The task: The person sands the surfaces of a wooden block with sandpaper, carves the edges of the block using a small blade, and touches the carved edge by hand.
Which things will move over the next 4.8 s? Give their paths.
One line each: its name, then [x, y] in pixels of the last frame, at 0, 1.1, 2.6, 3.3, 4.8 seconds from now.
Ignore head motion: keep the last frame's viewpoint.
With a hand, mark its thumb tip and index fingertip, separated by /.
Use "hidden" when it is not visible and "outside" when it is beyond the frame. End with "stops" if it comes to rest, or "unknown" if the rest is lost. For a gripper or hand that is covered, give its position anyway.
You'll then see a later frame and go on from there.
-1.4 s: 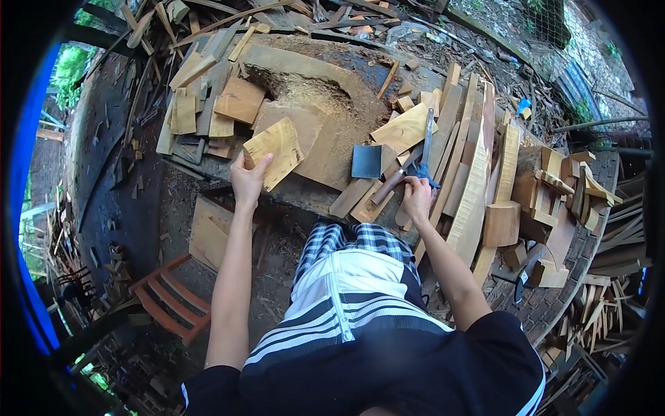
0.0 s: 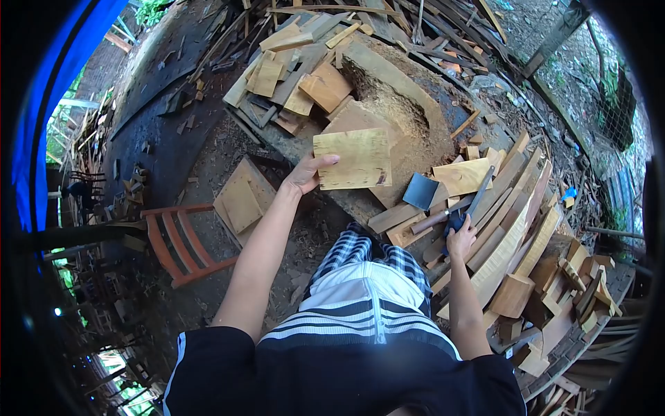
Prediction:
yellow wooden block: [352, 159] [355, 161] [362, 154] stops
metal file with blue cloth-wrapped handle: [465, 211] [466, 216] [394, 158] [390, 147] [409, 160]
left hand: [334, 158]/[337, 146] [341, 161]/[345, 148] [363, 163]/[358, 144] [367, 168]/[364, 148] [362, 167]/[358, 147]
right hand: [451, 231]/[469, 214] [409, 184]/[411, 169] [400, 176]/[398, 152] [398, 166]/[391, 141] [414, 176]/[419, 155]

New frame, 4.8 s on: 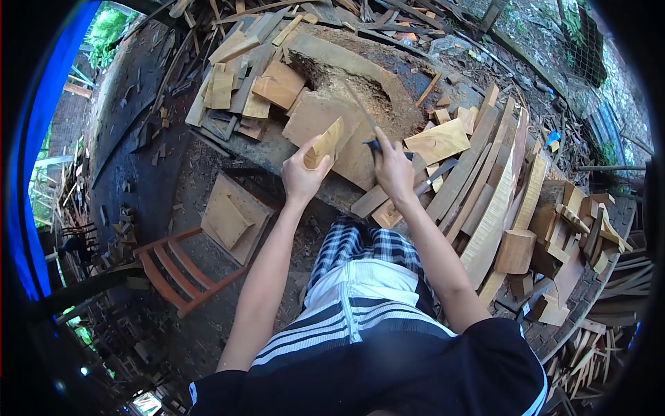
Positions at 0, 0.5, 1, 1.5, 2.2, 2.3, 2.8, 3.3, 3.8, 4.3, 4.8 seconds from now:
yellow wooden block: [325, 145] [313, 151] [310, 152] [316, 153] [316, 152] [316, 153] [315, 149] stops
metal file with blue cloth-wrapped handle: [374, 137] [450, 172] [450, 172] [449, 164] [348, 133] [338, 131] [334, 128] [338, 126] [339, 127] [344, 131] [335, 123]
wide flat blade with brown wooden handle: [433, 178] [418, 183] [425, 206] [430, 180] stops
left hand: [326, 156]/[317, 137] [312, 157]/[305, 151] [309, 158]/[305, 151] [311, 145]/[307, 128] [314, 149]/[311, 127] [314, 147]/[311, 127] stops
right hand: [382, 153]/[383, 130] [410, 187]/[437, 177] [417, 195]/[441, 180] [445, 184]/[459, 165] [358, 148]/[350, 118] [348, 144]/[338, 119] [345, 135]/[330, 120] [351, 135]/[334, 117] [345, 134]/[331, 117] [349, 138]/[339, 118] [345, 130]/[331, 113]

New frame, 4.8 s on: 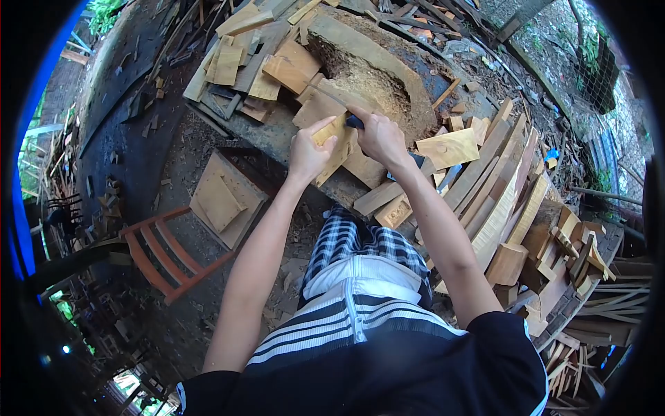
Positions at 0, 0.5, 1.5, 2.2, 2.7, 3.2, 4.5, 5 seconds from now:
yellow wooden block: [335, 144] [338, 143] [351, 142] [340, 149] [334, 123] [321, 126] [348, 133] [345, 131]
metal file with blue cloth-wrapped handle: [353, 118] [369, 127] [375, 141] [417, 143] [426, 154] stops
wide flat blade with brown wooden handle: [443, 187] [443, 187] [443, 187] [443, 187] [444, 187] [444, 203] [363, 140] [373, 147]
left hand: [336, 139]/[334, 119] [335, 142]/[333, 122] [354, 150]/[356, 128] [339, 148]/[339, 126] [327, 123]/[317, 105] [311, 128]/[305, 110] [366, 146]/[325, 115] [363, 159]/[313, 113]
right hand: [366, 129]/[353, 107] [375, 140]/[364, 118] [387, 155]/[375, 129] [416, 154]/[427, 129] [439, 187]/[449, 181] [443, 192]/[446, 195] [375, 159]/[364, 134] [371, 153]/[373, 129]

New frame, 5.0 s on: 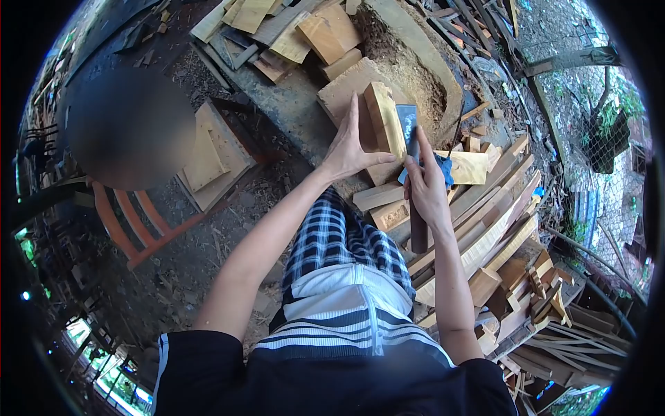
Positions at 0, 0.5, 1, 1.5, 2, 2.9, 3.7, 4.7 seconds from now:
yellow wooden block: [383, 127] [383, 113] [377, 103] [389, 100] [386, 96] [384, 103] stops
wide flat blade with brown wooden handle: [412, 156] [423, 146] [434, 166] [422, 156] [418, 138] [408, 160] [420, 143] [428, 153]
left hand: [393, 163]/[352, 94] [372, 120]/[380, 88] [366, 89]/[390, 80] [381, 73]/[362, 43] [378, 72]/[364, 46] [381, 69]/[362, 46] [381, 69]/[355, 50] [378, 63]/[353, 51]
right hand: [408, 162]/[414, 135] [416, 144]/[429, 114] [429, 159]/[440, 134] [420, 160]/[425, 133] [419, 152]/[420, 122] [414, 173]/[414, 146] [423, 154]/[423, 127] [418, 147]/[426, 123]

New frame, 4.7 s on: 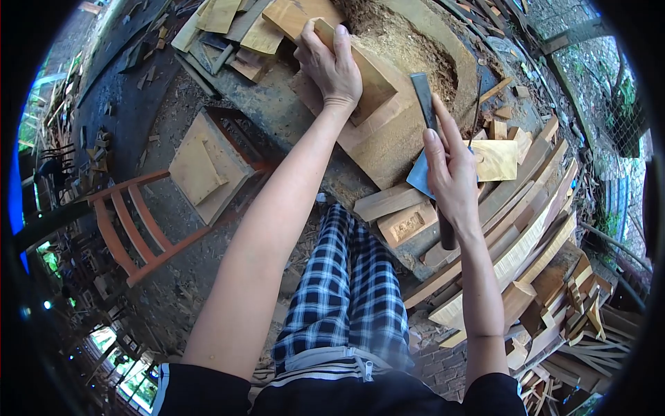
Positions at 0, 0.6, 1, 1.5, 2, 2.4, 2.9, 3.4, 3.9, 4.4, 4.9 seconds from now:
yellow wooden block: [366, 78] [383, 112] [388, 112] [379, 94] [395, 131] [396, 134] [397, 132] [398, 132] [399, 130] [403, 130] [405, 128]
wide flat blade with brown wooden handle: [434, 140] [400, 98] [370, 76] [433, 88] [408, 190] [398, 184] [416, 158] [417, 157] [422, 155] [431, 144] [434, 137]
left hand: [349, 28]/[317, 22] [412, 149]/[371, 115] [356, 115]/[327, 61] [382, 58]/[382, 45] [445, 102]/[427, 87] [438, 111]/[427, 99] [438, 108]/[425, 97] [440, 108]/[425, 97] [439, 103]/[423, 94] [442, 95]/[423, 87] [441, 89]/[420, 81]
right hand: [420, 133]/[429, 99] [371, 82]/[379, 52] [373, 96]/[347, 52] [401, 75]/[405, 42] [424, 165]/[428, 149] [413, 163]/[423, 144] [414, 161]/[434, 141] [419, 156]/[438, 137] [424, 152]/[440, 131] [431, 146]/[445, 125] [438, 134]/[450, 112]

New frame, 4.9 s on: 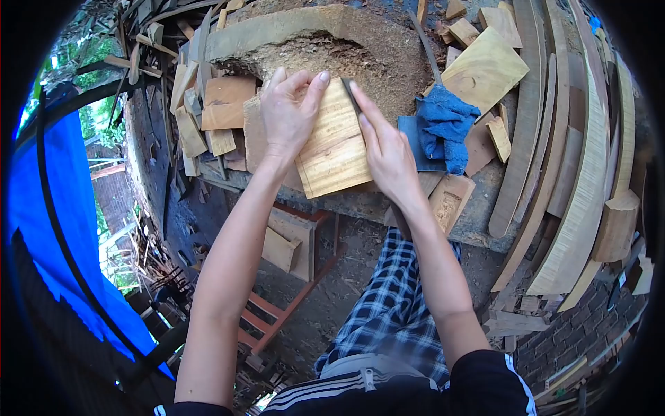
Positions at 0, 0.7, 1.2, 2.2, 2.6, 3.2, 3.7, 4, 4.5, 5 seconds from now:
yellow wooden block: [334, 140] [333, 139] [333, 140] [330, 134] [325, 138] [320, 145] stops
wide flat blade with brown wooden handle: [363, 125] [363, 124] [365, 128] [354, 110] [365, 127] [361, 137] [362, 142] [365, 145] stops
right hand: [364, 118]/[357, 84] [365, 118]/[356, 83] [368, 128]/[358, 93] [359, 116]/[349, 86] [367, 125]/[356, 97] [360, 128]/[352, 94] [359, 126]/[351, 92] [361, 129]/[353, 97] stops

